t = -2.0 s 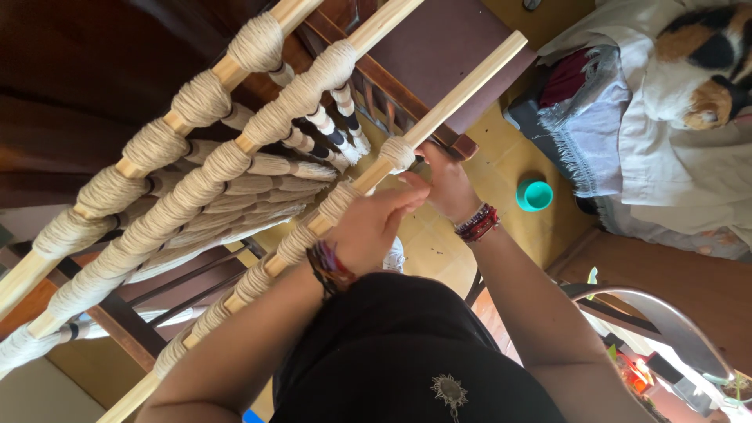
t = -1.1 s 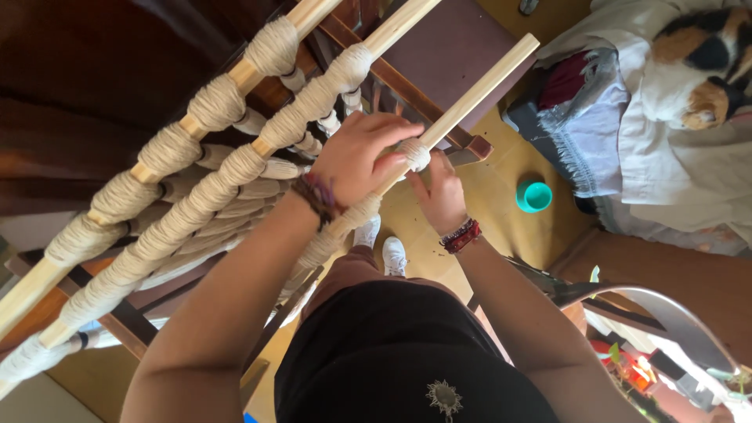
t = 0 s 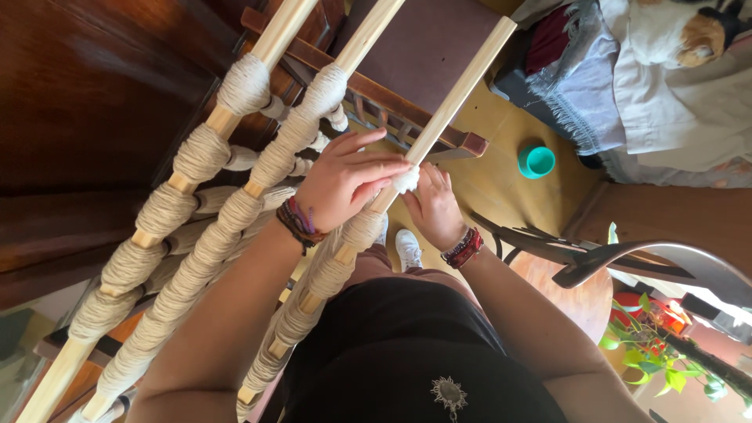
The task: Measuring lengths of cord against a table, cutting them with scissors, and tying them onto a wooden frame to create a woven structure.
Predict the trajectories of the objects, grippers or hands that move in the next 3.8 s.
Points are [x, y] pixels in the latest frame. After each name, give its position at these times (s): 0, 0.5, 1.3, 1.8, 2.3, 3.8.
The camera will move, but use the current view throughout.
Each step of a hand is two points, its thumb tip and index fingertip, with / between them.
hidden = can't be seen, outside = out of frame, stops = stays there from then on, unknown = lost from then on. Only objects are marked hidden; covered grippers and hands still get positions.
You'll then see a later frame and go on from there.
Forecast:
left hand: [394, 178]/[410, 164] [395, 186]/[408, 165] [407, 254]/[418, 228] [561, 331]/[577, 326] outside outside
right hand: [402, 188]/[411, 180] [400, 192]/[411, 189] [436, 204]/[439, 187] [555, 315]/[556, 293] outside outside

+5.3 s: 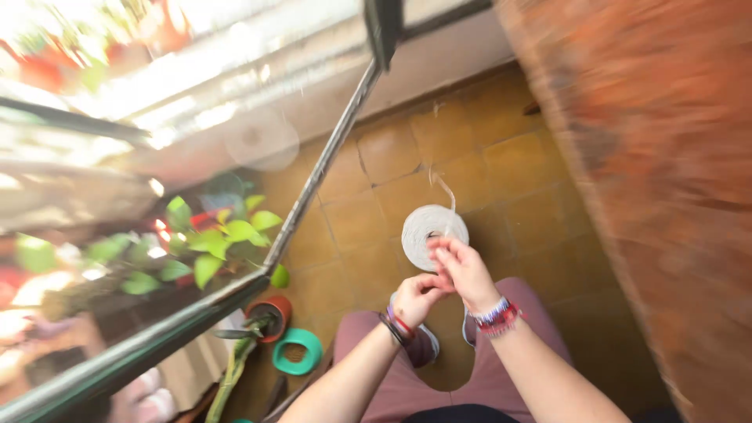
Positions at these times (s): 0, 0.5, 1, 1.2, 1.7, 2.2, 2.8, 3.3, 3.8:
long white cord strand: [448, 223] outside outside outside [730, 125] [681, 133] [708, 133] [684, 144] [687, 116]
left hand: [446, 291]/[451, 287] [509, 248]/[561, 286] [547, 352]/[525, 350] [749, 223]/outside outside outside [626, 10]/outside [579, 41]/outside [561, 31]/outside
right hand: [440, 249]/[429, 244] outside outside outside outside outside outside outside outside

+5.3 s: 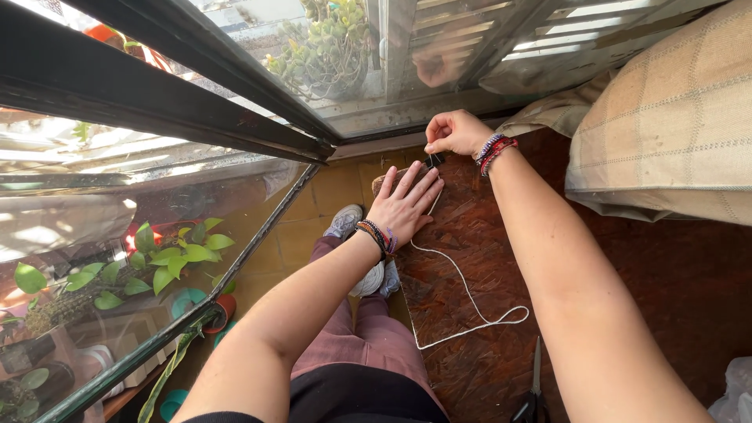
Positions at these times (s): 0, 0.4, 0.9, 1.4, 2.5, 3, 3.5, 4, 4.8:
long white cord strand: [469, 294] [474, 301] [475, 307] [456, 288] [489, 412] [443, 335] [473, 353] [478, 354] [468, 412]
left hand: [431, 219]/[443, 181] [435, 222]/[445, 183] [444, 236]/[451, 204] [459, 274]/[460, 262] outside outside [384, 285]/[389, 288] [404, 133]/[418, 128] outside
right hand: [426, 151]/[426, 139] [427, 158]/[434, 144] [444, 276]/[449, 267] [456, 309]/[461, 306] outside [397, 421]/[397, 421] [379, 404]/[391, 388] [363, 374]/[369, 358] outside

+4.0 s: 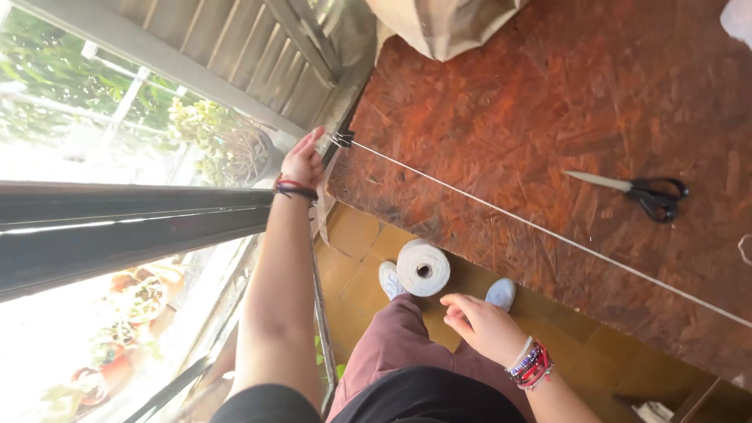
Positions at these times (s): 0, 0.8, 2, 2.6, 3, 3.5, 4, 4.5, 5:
long white cord strand: [529, 224] [566, 272] [534, 243] [518, 225] [542, 233] [596, 267] [548, 251] [527, 246] [518, 227]
left hand: [314, 141]/[322, 129] [635, 375]/[621, 369] [422, 255]/[421, 261] [317, 144]/[322, 134] [515, 289]/[511, 286] [673, 401]/[667, 398] [600, 345]/[587, 338] [459, 278]/[459, 276] [311, 162]/[320, 158]
right hand: [449, 319]/[445, 305] outside [493, 331]/[493, 318] [427, 287]/[423, 277] [503, 252]/[490, 245] outside [651, 337]/[642, 336] [483, 331]/[486, 309] [434, 285]/[428, 272]

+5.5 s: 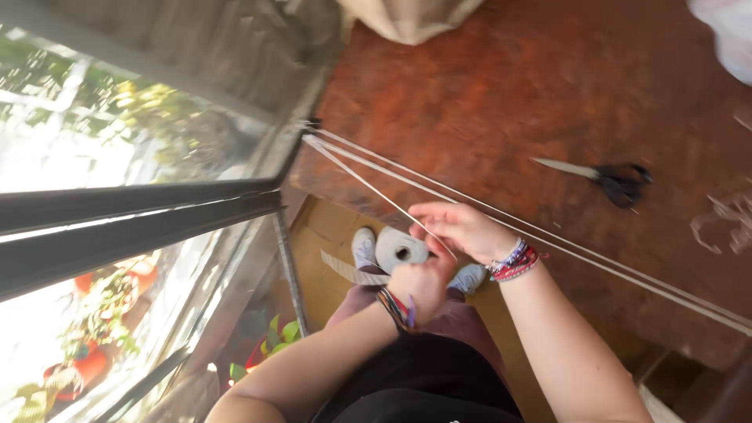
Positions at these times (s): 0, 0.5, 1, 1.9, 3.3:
long white cord strand: [493, 219] [529, 245] [517, 240] [516, 228] [588, 266]
left hand: [439, 265]/[436, 268] [580, 346]/[577, 346] [574, 354]/[575, 347] [308, 187]/[314, 196] [621, 370]/[614, 371]
right hand: [429, 228]/[414, 213] [708, 339]/[711, 343] [665, 328]/[658, 326] [441, 286]/[438, 267] outside

